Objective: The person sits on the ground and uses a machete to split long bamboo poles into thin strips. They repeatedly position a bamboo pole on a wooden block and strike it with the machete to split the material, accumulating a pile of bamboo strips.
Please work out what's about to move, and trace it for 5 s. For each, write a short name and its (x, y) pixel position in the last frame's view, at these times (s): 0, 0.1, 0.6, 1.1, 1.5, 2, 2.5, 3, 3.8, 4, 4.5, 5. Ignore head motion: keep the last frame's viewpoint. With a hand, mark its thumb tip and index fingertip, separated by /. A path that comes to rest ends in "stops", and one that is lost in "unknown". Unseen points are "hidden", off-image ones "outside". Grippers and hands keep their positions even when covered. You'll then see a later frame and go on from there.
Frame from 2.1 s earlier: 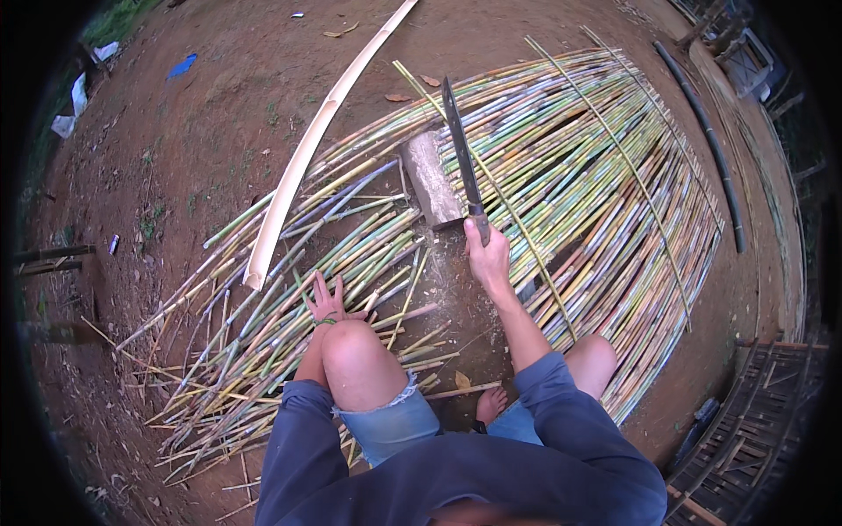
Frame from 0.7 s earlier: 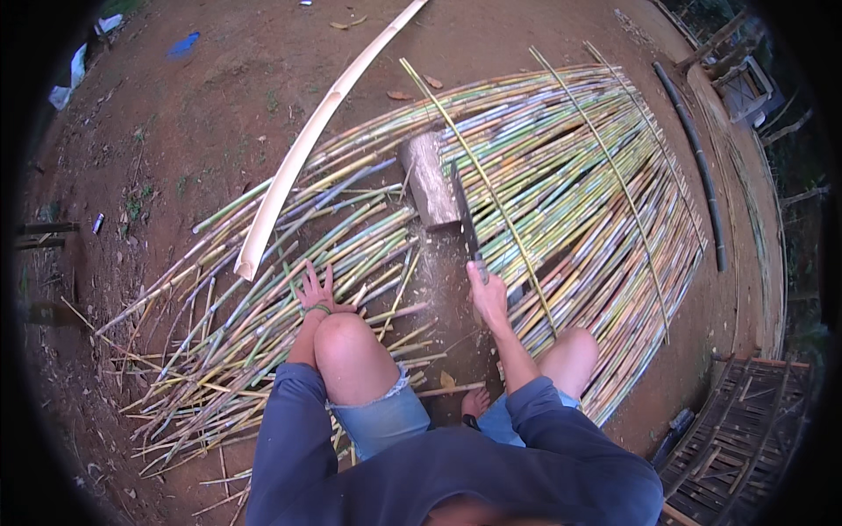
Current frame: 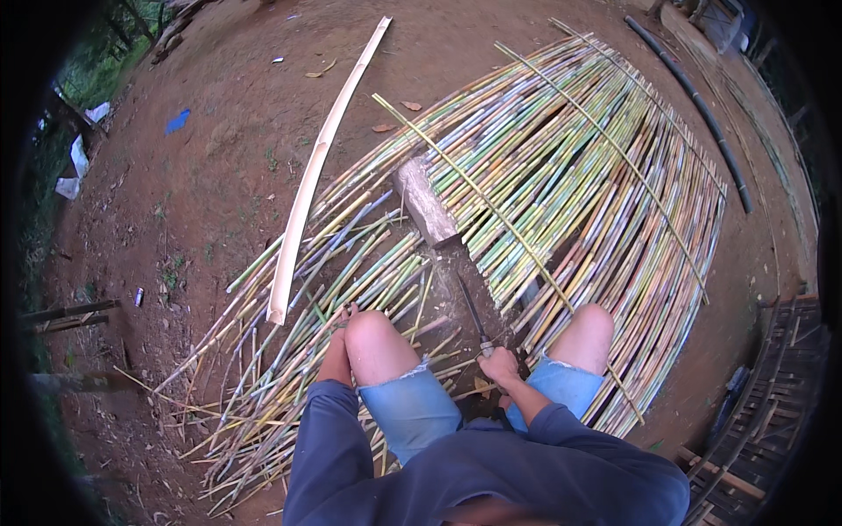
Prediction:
machete with wooden handle: (476, 318) (478, 321) (483, 329) (487, 276) (487, 276) (487, 276) (487, 276) (487, 276) (482, 325) (467, 323) (483, 288) (479, 304)
bunch of short bamboo offcuts: (379, 287) (379, 287) (379, 287) (379, 287) (379, 287) (396, 333) (394, 345) (365, 326) (353, 322) (362, 291) stops
left hand: (369, 332)/(350, 305) (368, 330)/(349, 305) (383, 279)/(366, 251) (390, 209)/(374, 165) (396, 259)/(384, 217) (407, 312)/(378, 272) (389, 305)/(375, 286) (341, 300)/(327, 283) (392, 348)/(403, 328) (392, 338)/(387, 318) (370, 393)/(357, 381) (322, 291)/(309, 272)
right hand: (481, 358)/(496, 360) (479, 361)/(492, 361) (471, 371)/(490, 359) (433, 240)/(458, 246) (438, 244)/(454, 246) (438, 358)/(459, 343) (442, 371)/(451, 397) (350, 356)/(362, 360) (497, 371)/(505, 354) (469, 367)/(478, 355) (467, 266)/(463, 277) (464, 308)/(460, 308)

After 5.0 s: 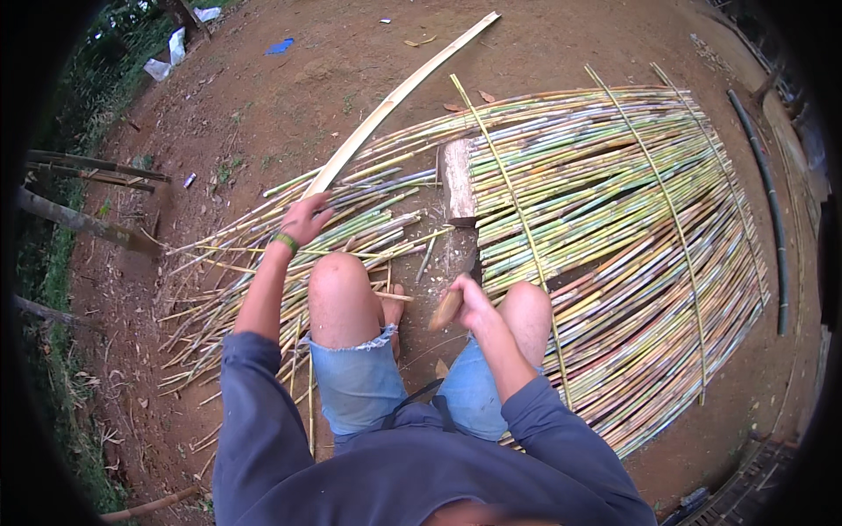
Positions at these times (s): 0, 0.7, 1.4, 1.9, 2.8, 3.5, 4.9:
machete with wooden handle: (462, 284) (469, 293) (469, 293) (469, 293) (469, 293) (456, 301) (476, 163)
wooden chopping block: (458, 181) (458, 181) (456, 148) stops
bunch of long thin bamboo poles: (372, 158) (410, 151) (402, 144) (404, 156) (403, 156) (412, 158) (401, 165)
left hand: (330, 215)/(327, 196) (433, 141)/(416, 126) (421, 139)/(420, 138) (432, 161)/(419, 125) (415, 163)/(415, 125) (416, 171)/(418, 128) (416, 177)/(405, 139)
right hand: (450, 284)/(447, 284) (440, 261)/(466, 264) (467, 187)/(463, 198) (441, 247)/(452, 242) (455, 370)/(484, 362) (439, 338)/(461, 342) (462, 189)/(473, 200)

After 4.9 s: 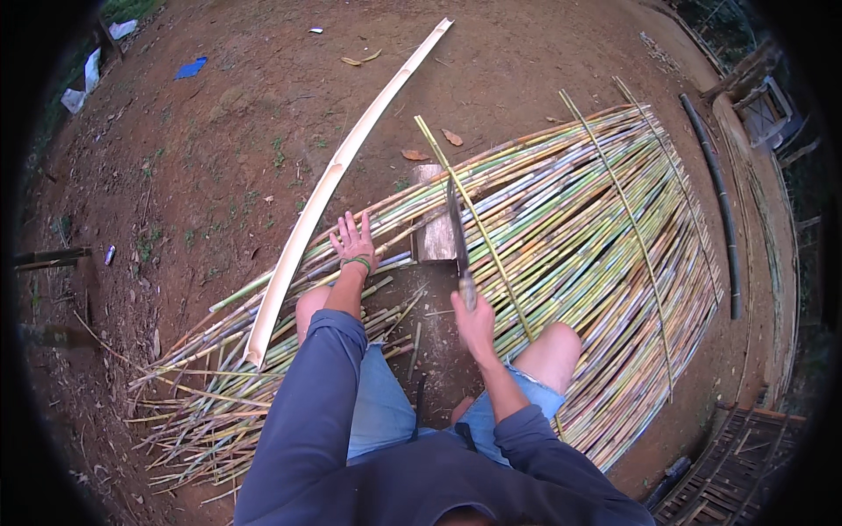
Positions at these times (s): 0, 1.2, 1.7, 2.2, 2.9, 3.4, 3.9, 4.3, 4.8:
machete with wooden handle: (460, 250) (628, 116) (474, 265) (621, 126) (558, 137) (490, 252) (454, 261) (630, 132) (562, 116)
left hand: (379, 256)/(361, 210) (373, 262)/(354, 218) (380, 260)/(360, 212) (374, 258)/(356, 212) (369, 260)/(357, 216) (370, 256)/(364, 215) (365, 249)/(361, 210) (362, 254)/(360, 215) (372, 262)/(359, 217)
right hand: (455, 295)/(465, 299) (520, 149)/(522, 142) (458, 316)/(464, 318) (518, 189)/(529, 182) (497, 236)/(502, 235) (478, 310)/(482, 311) (447, 305)/(450, 309) (503, 181)/(512, 183) (493, 196)/(498, 198)

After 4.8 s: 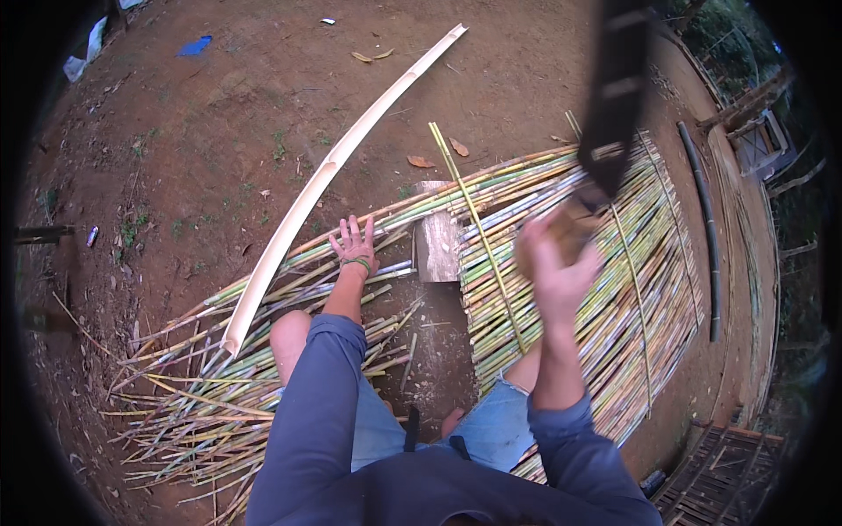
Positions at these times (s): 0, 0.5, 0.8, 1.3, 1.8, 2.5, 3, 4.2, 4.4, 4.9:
machete with wooden handle: (605, 151) (494, 268) (712, 200) (679, 168) (532, 156) (591, 205) (465, 282) (505, 222) (473, 278) (523, 213)
bunch of long thin bamboo poles: (354, 242) (355, 240) (354, 242) (353, 245) (338, 250) (321, 274) stops
left hand: (377, 265)/(368, 217) (382, 263)/(372, 213) (380, 260)/(369, 210) (382, 267)/(369, 216) (368, 261)/(349, 222) (329, 266)/(320, 253) (363, 278)/(336, 248) (431, 284)/(410, 262) (429, 296)/(406, 274) (440, 284)/(418, 264)
right hand: (540, 224)/(543, 226) (483, 322)/(484, 325) (589, 202)/(594, 191) (582, 220)/(585, 218) (504, 231)/(507, 230) (533, 278)/(536, 280) (460, 313)/(465, 320) (480, 289)/(487, 290) (467, 321)/(472, 327) (498, 277)/(500, 281)

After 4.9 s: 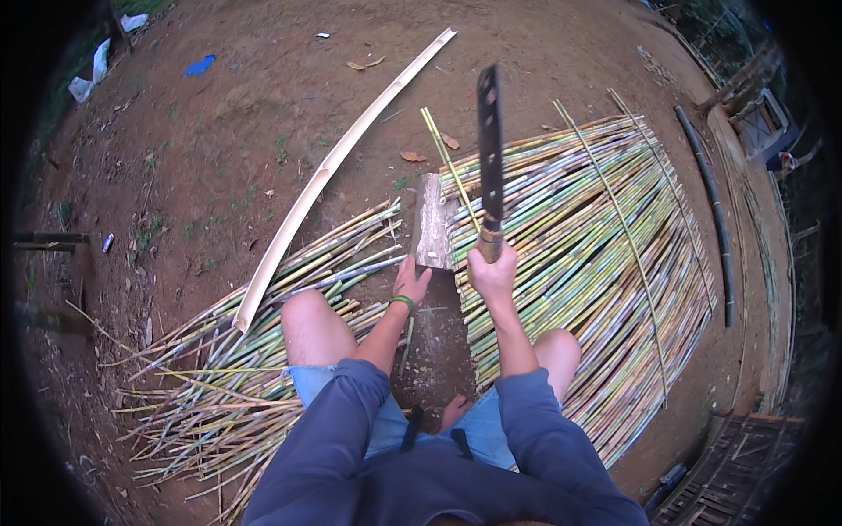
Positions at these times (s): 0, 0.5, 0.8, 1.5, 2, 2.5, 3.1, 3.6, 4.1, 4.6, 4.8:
machete with wooden handle: (492, 184) (482, 200) (461, 270) (479, 259) (467, 280) (468, 297) (465, 281) (490, 285) (533, 258) (516, 264) (522, 266)
left hand: (430, 271)/(409, 254) (432, 279)/(407, 254) (425, 282)/(407, 254) (420, 286)/(410, 252) (419, 288)/(410, 253) (426, 291)/(415, 256) (419, 298)/(406, 264) (438, 271)/(416, 240) (443, 317)/(434, 314) (443, 271)/(437, 259) (421, 190)/(412, 190)
right hand: (474, 248)/(477, 252) (468, 262)/(472, 269) (457, 316)/(464, 318) (461, 317)/(465, 318) (460, 334)/(465, 341) (473, 345)/(480, 349) (464, 342)/(468, 346) (480, 337)/(479, 343) (514, 301)/(512, 302) (500, 294)/(498, 298) (505, 295)/(500, 297)

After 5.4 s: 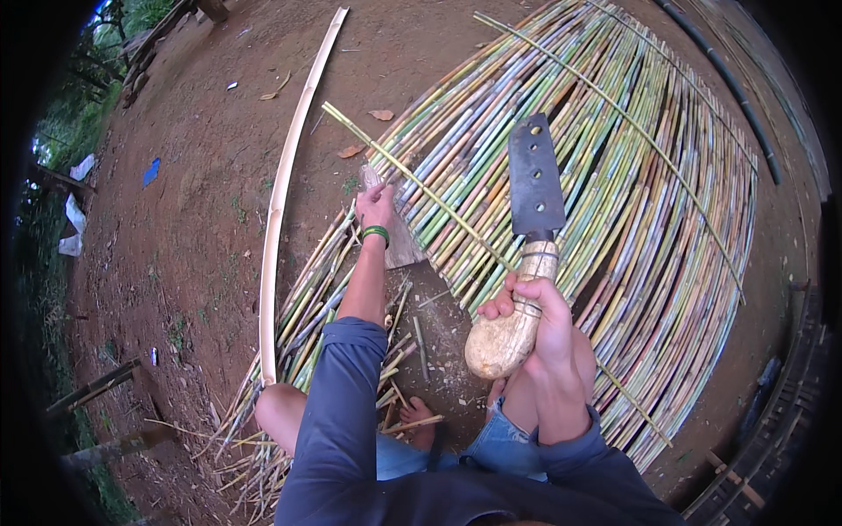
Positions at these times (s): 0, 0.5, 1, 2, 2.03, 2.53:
machete with wooden handle: (537, 237) (525, 234) (514, 231) (499, 248) (500, 248) (509, 250)
left hand: (398, 191)/(384, 185) (403, 196)/(386, 184) (402, 197)/(382, 182) (395, 201)/(380, 206) (391, 199)/(376, 204) (412, 211)/(392, 211)
right hand: (524, 283)/(511, 281) (505, 275)/(496, 276) (490, 275)/(483, 277) (475, 299)/(468, 308) (475, 299)/(468, 308) (483, 298)/(476, 307)

